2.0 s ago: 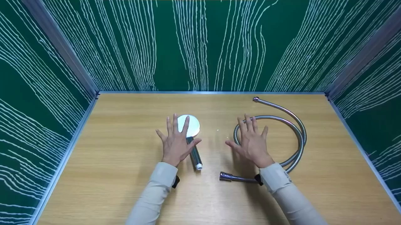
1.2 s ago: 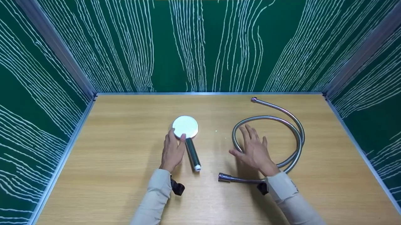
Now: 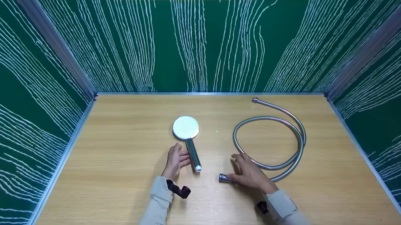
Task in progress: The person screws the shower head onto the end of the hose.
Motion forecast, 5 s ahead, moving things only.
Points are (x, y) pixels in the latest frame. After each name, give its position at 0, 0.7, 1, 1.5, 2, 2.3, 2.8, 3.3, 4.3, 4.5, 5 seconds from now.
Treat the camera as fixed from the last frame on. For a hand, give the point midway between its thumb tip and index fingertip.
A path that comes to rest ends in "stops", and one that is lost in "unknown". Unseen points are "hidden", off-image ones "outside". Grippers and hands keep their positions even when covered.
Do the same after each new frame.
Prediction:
chrome shower head with round white face: (188, 137) (190, 138) (191, 138) (191, 138) (190, 138) (190, 138) (188, 138) (186, 136) (181, 145) (179, 147) (178, 149)
left hand: (189, 144) (194, 145) (197, 146) (198, 146) (200, 147) (204, 148) (202, 146) (197, 143) (196, 148) (195, 149) (199, 151)
right hand: (236, 164) (236, 174) (236, 173) (230, 157) (228, 163) (228, 169) (232, 177) (235, 185) (228, 177) (227, 174) (226, 171)

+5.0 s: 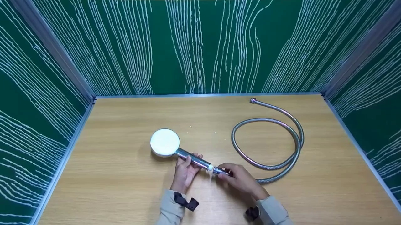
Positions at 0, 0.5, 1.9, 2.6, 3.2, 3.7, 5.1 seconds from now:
chrome shower head with round white face: (177, 151) (174, 157) (173, 167) stops
left hand: (197, 152) (196, 156) (194, 162) stops

